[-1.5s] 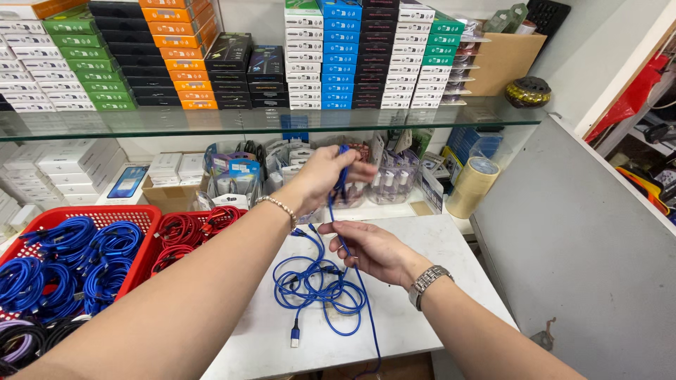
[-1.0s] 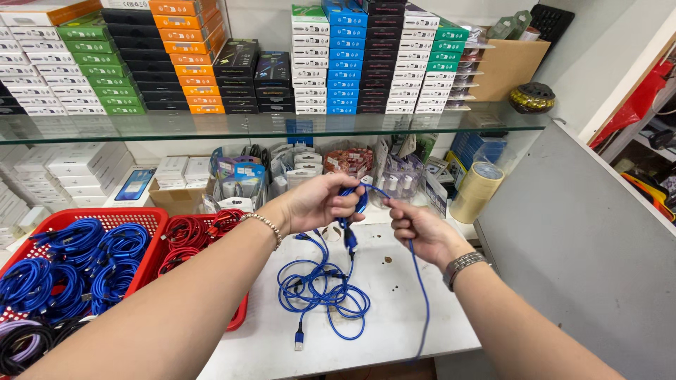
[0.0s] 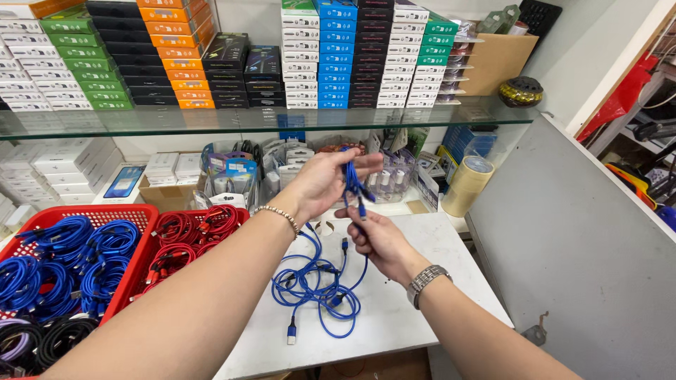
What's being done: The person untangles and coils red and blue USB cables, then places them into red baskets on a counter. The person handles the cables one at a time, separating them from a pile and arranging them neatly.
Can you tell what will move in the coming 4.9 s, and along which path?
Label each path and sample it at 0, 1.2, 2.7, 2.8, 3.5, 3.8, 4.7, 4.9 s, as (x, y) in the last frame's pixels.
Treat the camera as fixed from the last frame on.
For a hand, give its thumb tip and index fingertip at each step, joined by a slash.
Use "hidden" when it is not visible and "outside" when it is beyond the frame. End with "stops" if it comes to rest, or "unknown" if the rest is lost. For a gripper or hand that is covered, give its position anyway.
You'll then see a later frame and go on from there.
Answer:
blue USB cable: (354, 185) (359, 210) (366, 199) (365, 203) (300, 216) (236, 226) (102, 275) (107, 274)
left hand: (352, 150)/(366, 158) (359, 180)/(357, 193) (366, 205)/(368, 193) (365, 206)/(366, 197) (286, 212)/(286, 211) (214, 229)/(216, 225) (84, 280)/(78, 281) (92, 271)/(79, 269)
right hand: (351, 211)/(338, 216) (383, 187)/(377, 194) (365, 186)/(362, 192) (363, 186)/(361, 193) (315, 206)/(309, 214) (253, 220)/(251, 221) (111, 261)/(116, 253) (115, 260)/(119, 247)

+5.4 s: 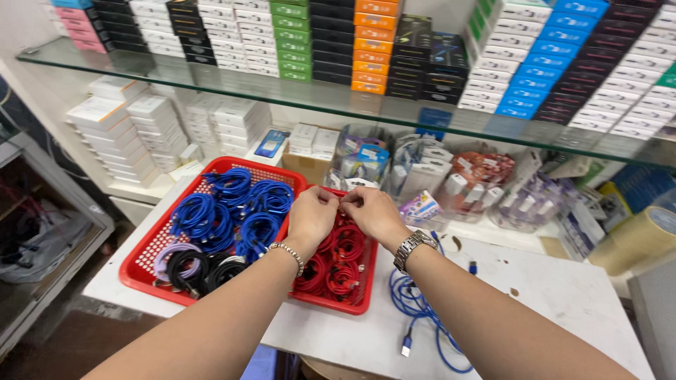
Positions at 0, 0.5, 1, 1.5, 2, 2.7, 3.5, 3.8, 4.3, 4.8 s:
blue USB cable: (425, 311) (425, 311) (433, 318) (453, 266) (461, 211) (464, 238) (473, 182) (441, 207) (481, 238) (468, 218)
left hand: (334, 199)/(330, 201) (445, 240)/(439, 241) (448, 258)/(444, 274) (492, 200)/(485, 219) (456, 187)/(458, 206) (503, 233)/(513, 242) (463, 147)/(479, 147) (477, 170)/(485, 179) (513, 221)/(518, 239) (494, 214)/(482, 214)
right hand: (344, 206)/(346, 202) (459, 276)/(454, 275) (460, 295)/(460, 292) (502, 223)/(488, 225) (511, 262)/(514, 232) (516, 232)/(503, 230) (520, 228)/(496, 227) (469, 270)/(444, 272) (536, 230)/(522, 234) (516, 243)/(492, 250)

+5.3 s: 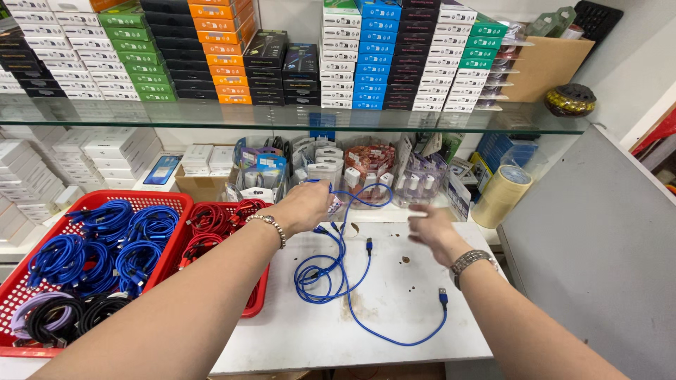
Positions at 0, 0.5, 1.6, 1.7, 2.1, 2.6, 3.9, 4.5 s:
blue USB cable: (346, 196) (331, 190) (309, 188) (326, 195) (360, 189) (336, 211) (351, 171) (345, 205)
left hand: (334, 198)/(324, 197) (326, 159)/(325, 168) (315, 179)/(324, 176) (324, 189)/(331, 196) (350, 154)/(362, 164) (351, 193)/(343, 216) (345, 138)/(348, 151) (355, 169)/(355, 201)
right hand: (408, 222)/(408, 207) (383, 180)/(380, 191) (325, 218)/(310, 232) (347, 194)/(334, 210) (390, 189)/(386, 193) (378, 196)/(369, 209) (382, 185)/(374, 191) (362, 191)/(362, 182)

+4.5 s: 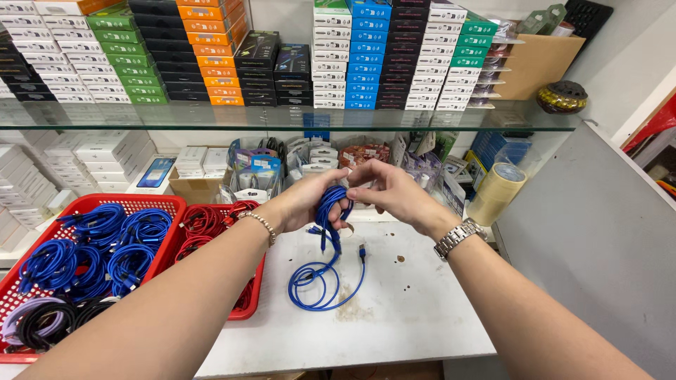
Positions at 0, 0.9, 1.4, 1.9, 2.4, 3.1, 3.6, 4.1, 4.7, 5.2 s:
blue USB cable: (333, 207) (359, 196) (364, 194) (360, 204) (317, 199) (169, 216) (96, 204) (98, 214) (95, 221) (95, 221)
left hand: (343, 170)/(343, 203) (352, 200)/(354, 199) (358, 196)/(360, 197) (350, 199)/(349, 192) (302, 196)/(306, 190) (150, 215)/(152, 206) (72, 205)/(69, 199) (74, 213)/(76, 205) (143, 181)/(146, 176) (281, 190)/(282, 188)
right hand: (350, 193)/(350, 184) (384, 195)/(384, 187) (389, 178)/(367, 185) (370, 199)/(365, 196) (332, 193)/(326, 191) (189, 209)/(183, 212) (120, 196)/(121, 198) (121, 205)/(119, 199) (153, 181)/(157, 177) (288, 194)/(284, 193)

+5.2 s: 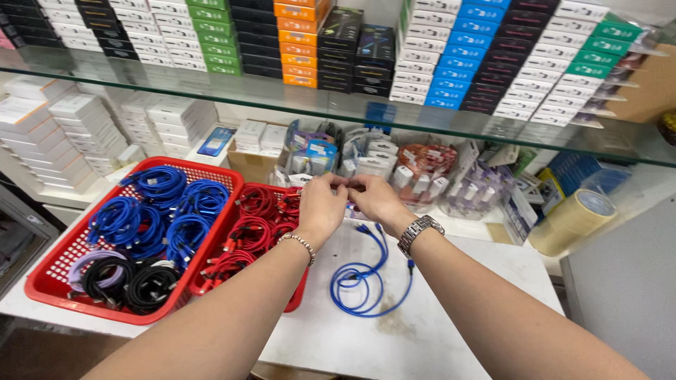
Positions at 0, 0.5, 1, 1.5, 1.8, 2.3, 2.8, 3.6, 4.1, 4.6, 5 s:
blue USB cable: (360, 286) (360, 286) (373, 273) (409, 232) (425, 199) (432, 262) (478, 267) (373, 249) (399, 232) (415, 226) (419, 234)
left hand: (343, 186)/(343, 184) (360, 254)/(355, 250) (366, 244)/(365, 241) (405, 196)/(413, 206) (363, 175)/(371, 188) (417, 209)/(422, 191) (430, 249)/(442, 235) (329, 191)/(332, 195) (353, 177)/(361, 168) (389, 208)/(375, 218) (416, 221)/(412, 236)
right hand: (348, 190)/(343, 188) (409, 245)/(403, 244) (405, 254)/(404, 263) (425, 198)/(416, 209) (471, 193)/(463, 210) (437, 215)/(443, 235) (504, 192)/(523, 220) (519, 239)/(507, 233) (432, 237)/(417, 242) (442, 241)/(443, 257) (461, 225)/(450, 242)

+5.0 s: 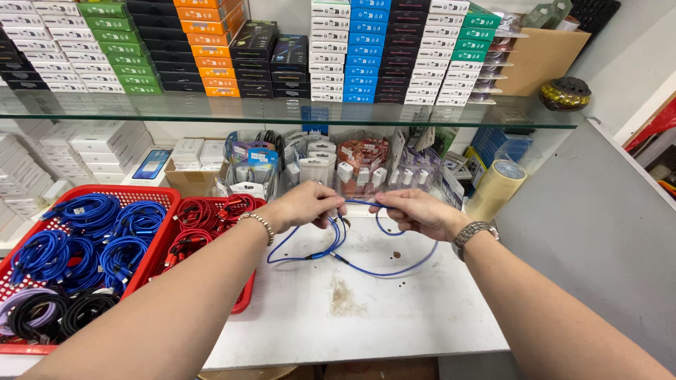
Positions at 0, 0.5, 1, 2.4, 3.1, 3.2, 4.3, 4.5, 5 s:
blue USB cable: (351, 213) (346, 206) (348, 193) (322, 162) (346, 208) (348, 213) (318, 175) (338, 172) (324, 198)
left hand: (343, 201)/(343, 215) (344, 198)/(339, 211) (334, 186)/(333, 201) (297, 121)/(305, 120) (349, 202)/(352, 218) (356, 193)/(360, 210) (281, 146)/(290, 139) (316, 145)/(320, 141) (328, 190)/(327, 201)
right hand: (379, 196)/(374, 213) (369, 198)/(362, 208) (383, 193)/(379, 197) (375, 205)/(369, 208) (392, 181)/(390, 188) (397, 176)/(394, 182) (379, 219)/(383, 206) (353, 193)/(361, 165) (345, 217)/(335, 227)

